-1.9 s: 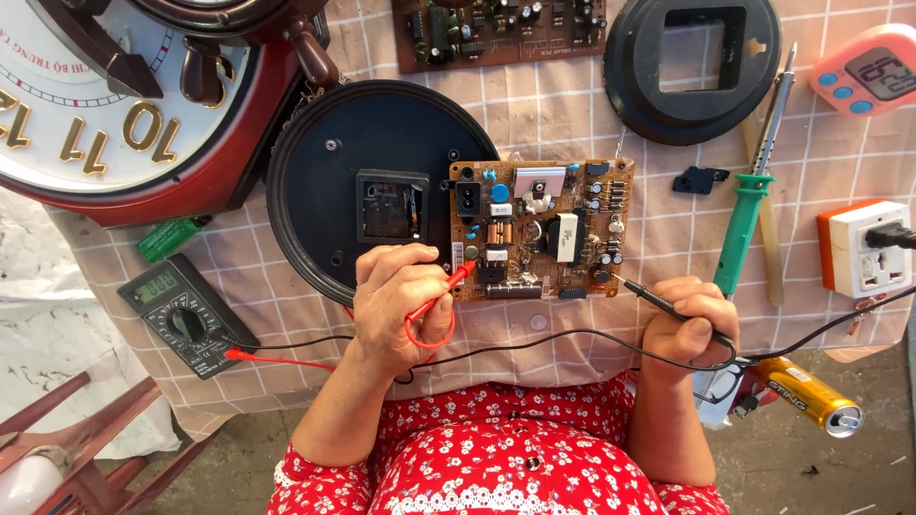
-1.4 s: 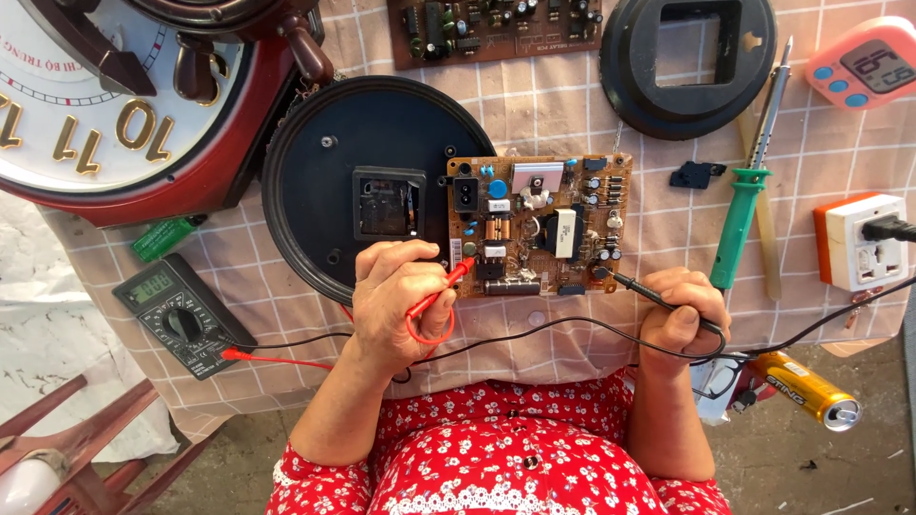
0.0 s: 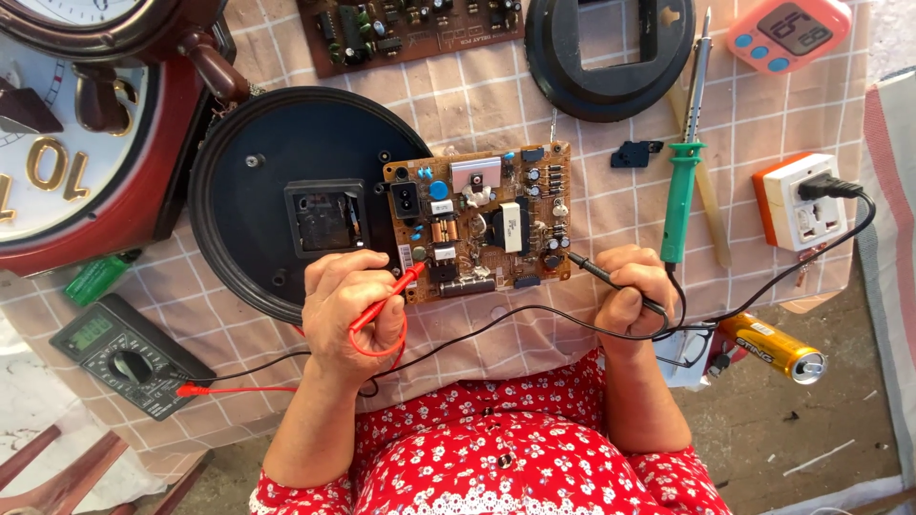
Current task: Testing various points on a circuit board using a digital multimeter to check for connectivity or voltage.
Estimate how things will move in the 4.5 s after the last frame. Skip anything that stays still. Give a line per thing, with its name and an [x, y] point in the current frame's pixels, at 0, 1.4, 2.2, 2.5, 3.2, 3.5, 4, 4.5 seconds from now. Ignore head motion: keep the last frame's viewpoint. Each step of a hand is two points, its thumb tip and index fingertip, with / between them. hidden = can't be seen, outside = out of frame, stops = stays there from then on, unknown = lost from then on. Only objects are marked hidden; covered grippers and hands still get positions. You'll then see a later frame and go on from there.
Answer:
red multimeter probe: [389, 293] [378, 285] [362, 283] [364, 281] [387, 266] [379, 268] [384, 266] [353, 268]
black multimeter probe: [613, 282] [606, 273] [608, 271] [609, 274] [614, 270] [611, 268] stops
left hand: [400, 305]/[392, 296] [388, 294]/[383, 285] [373, 289]/[367, 283] [377, 286]/[370, 280] [405, 270]/[389, 265] [398, 271]/[380, 267] [400, 273]/[382, 268] [361, 274]/[357, 270]

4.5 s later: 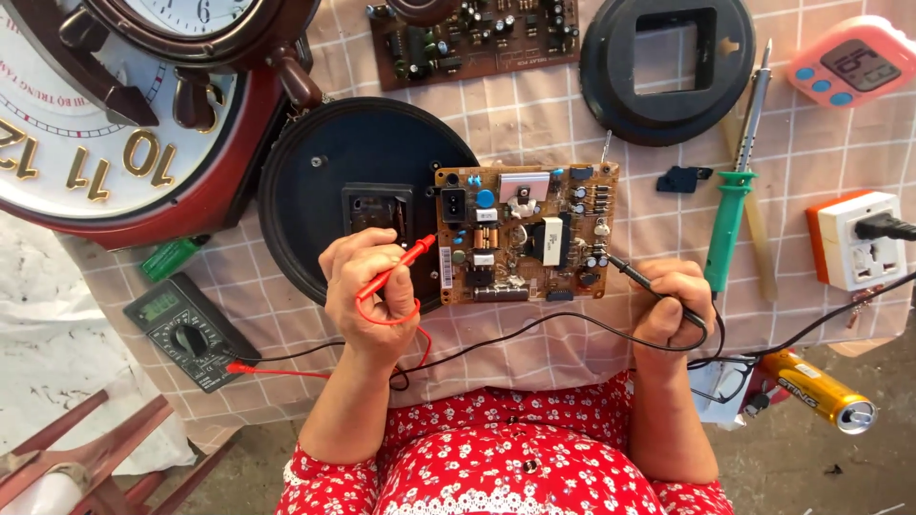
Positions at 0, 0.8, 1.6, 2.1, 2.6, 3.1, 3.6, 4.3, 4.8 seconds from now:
red multimeter probe: [398, 265] [412, 258] [418, 247] [410, 258] [433, 257] [430, 257] [423, 254] [409, 261] [422, 256]
left hand: [406, 271]/[401, 267] [430, 265]/[416, 258] [440, 245]/[431, 238] [424, 267]/[422, 255] [451, 264]/[441, 255] [450, 262]/[437, 252] [443, 256]/[426, 251] [423, 271]/[418, 259] [433, 260]/[428, 254]
right hand: [676, 307]/[653, 292] [672, 306]/[650, 293] [666, 306]/[649, 296] [681, 319]/[663, 304] [673, 313]/[661, 301] [664, 305]/[651, 297] [681, 299]/[662, 304] [665, 295]/[652, 289] [662, 294]/[650, 289]

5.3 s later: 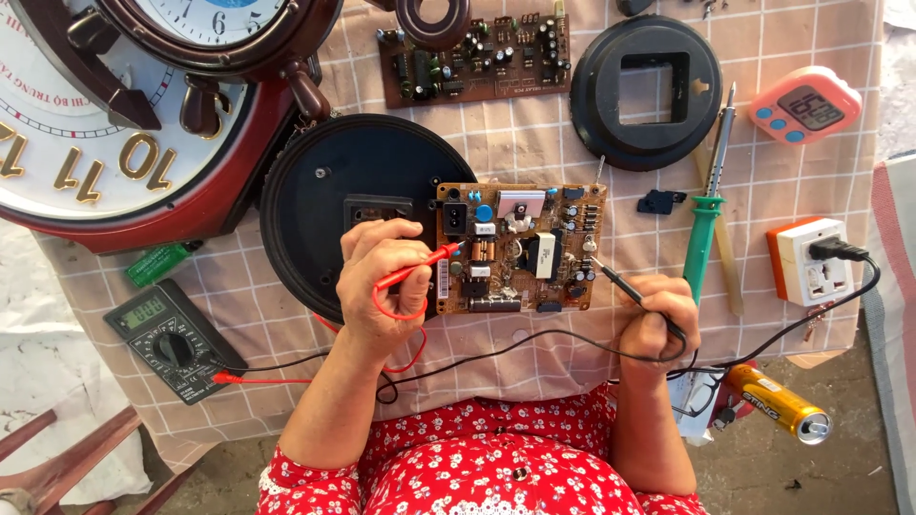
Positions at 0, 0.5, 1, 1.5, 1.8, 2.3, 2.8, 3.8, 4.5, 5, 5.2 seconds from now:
red multimeter probe: [421, 265] [432, 260] [430, 261] [431, 262] [411, 262] [419, 269] [425, 265] [409, 270] [388, 257] [398, 250] [401, 252]
black multimeter probe: [631, 293] [632, 281] [631, 280] [630, 273] [626, 269] [624, 267] [625, 269] [639, 269] [634, 247] [633, 249] [638, 256]
left hand: [430, 272]/[426, 265] [440, 266]/[435, 260] [442, 263]/[434, 259] [444, 266]/[434, 262] [424, 264]/[415, 259] [432, 267]/[424, 266] [440, 265]/[430, 261] [423, 274]/[415, 267] [395, 257]/[396, 252] [408, 249]/[403, 243] [411, 250]/[405, 247]
right hand: [658, 316]/[645, 309] [653, 300]/[640, 294] [643, 301]/[630, 294] [641, 297]/[630, 284] [639, 297]/[629, 283] [637, 297]/[627, 284] [637, 295]/[628, 284] [662, 304]/[645, 288] [682, 258]/[649, 255] [681, 262]/[651, 255] [676, 271]/[642, 262]

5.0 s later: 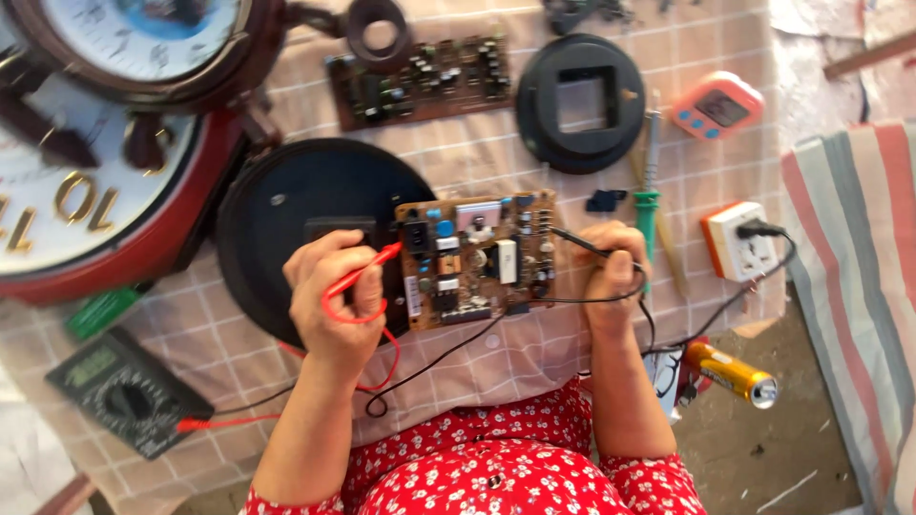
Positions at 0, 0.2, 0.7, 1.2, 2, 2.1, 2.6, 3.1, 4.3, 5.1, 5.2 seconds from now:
red multimeter probe: [365, 269] [368, 271] [355, 267] [358, 265] [363, 265] [356, 268] [341, 273] [356, 268] [373, 256] [378, 249] [379, 251]
black multimeter probe: [587, 246] [592, 252] [595, 246] [583, 239] [597, 250] [606, 249] [585, 237] [583, 242] [591, 239] [596, 240] [599, 241]
left hand: [376, 267]/[369, 261] [378, 267]/[371, 265] [356, 266]/[355, 264] [369, 262]/[366, 259] [370, 265]/[367, 262] [359, 271]/[358, 266] [343, 279]/[346, 272] [368, 267]/[359, 265] [388, 256]/[376, 255] [395, 248]/[383, 243] [390, 245]/[382, 243]

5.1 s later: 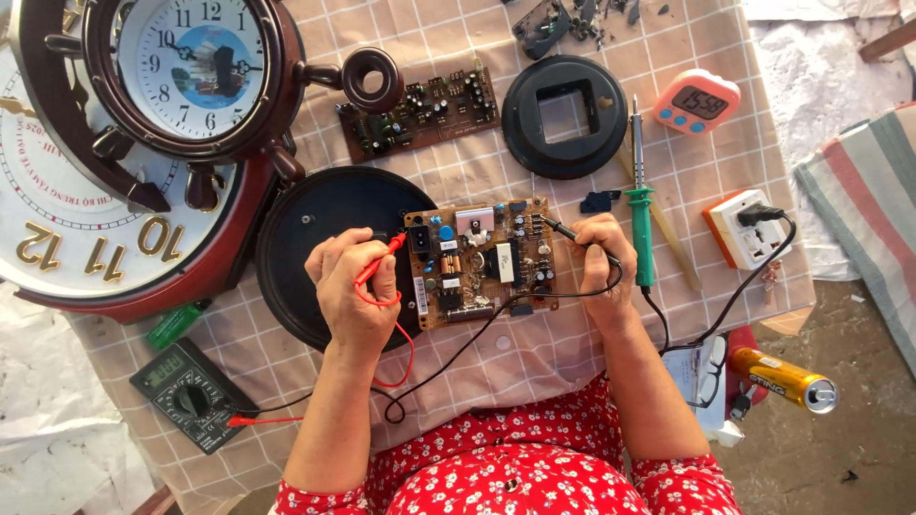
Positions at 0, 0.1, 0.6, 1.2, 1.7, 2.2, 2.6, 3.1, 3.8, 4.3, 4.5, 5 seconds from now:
red multimeter probe: [379, 259] [381, 260] [368, 239] [374, 240] [371, 240] [385, 241] [387, 232] stops
left hand: [392, 257]/[385, 254] [388, 255]/[383, 254] [375, 234]/[370, 233] [383, 237]/[379, 236] [378, 236]/[376, 235] [390, 238]/[390, 241] [392, 226]/[392, 232] stops
right hand: [595, 243]/[578, 246] [601, 242]/[581, 244] [606, 235]/[584, 236] [598, 240]/[576, 238] [591, 241]/[574, 240] [606, 241]/[582, 241] [618, 240]/[593, 239] [627, 237]/[600, 238] [602, 246]/[581, 248] [598, 253]/[580, 254] [621, 258]/[596, 258] [590, 260]/[577, 260]

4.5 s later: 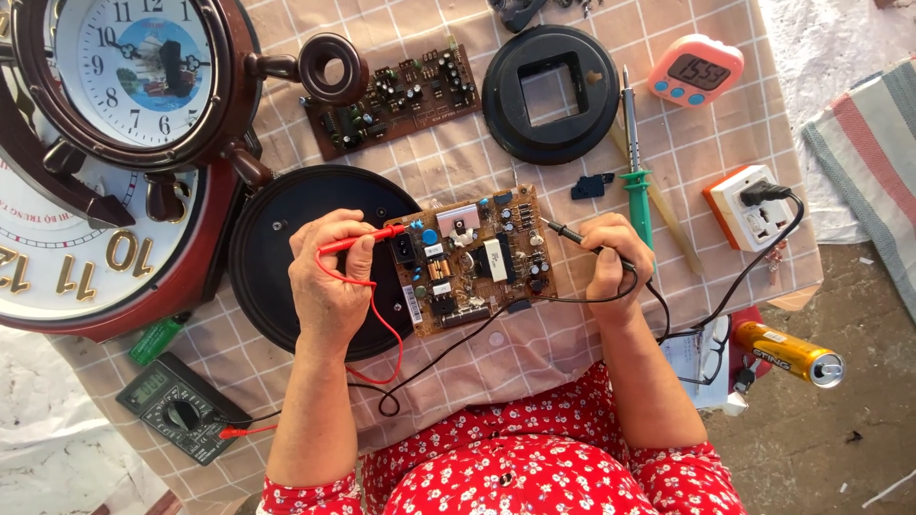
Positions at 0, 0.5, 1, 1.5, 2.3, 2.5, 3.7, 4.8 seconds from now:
red multimeter probe: [362, 239] [361, 240] [356, 248] [393, 250] [396, 245] [392, 249] [413, 257] [418, 259]
left hand: [369, 235]/[366, 236] [369, 235]/[367, 236] [364, 245]/[365, 247] [409, 250]/[400, 244] [408, 249]/[403, 240] [406, 250]/[401, 245] [427, 259]/[420, 254] [433, 261]/[424, 257]
right hand: [610, 251]/[585, 250] [577, 256]/[564, 254] [579, 256]/[562, 253] [605, 256]/[583, 250] [594, 242]/[573, 243] stops

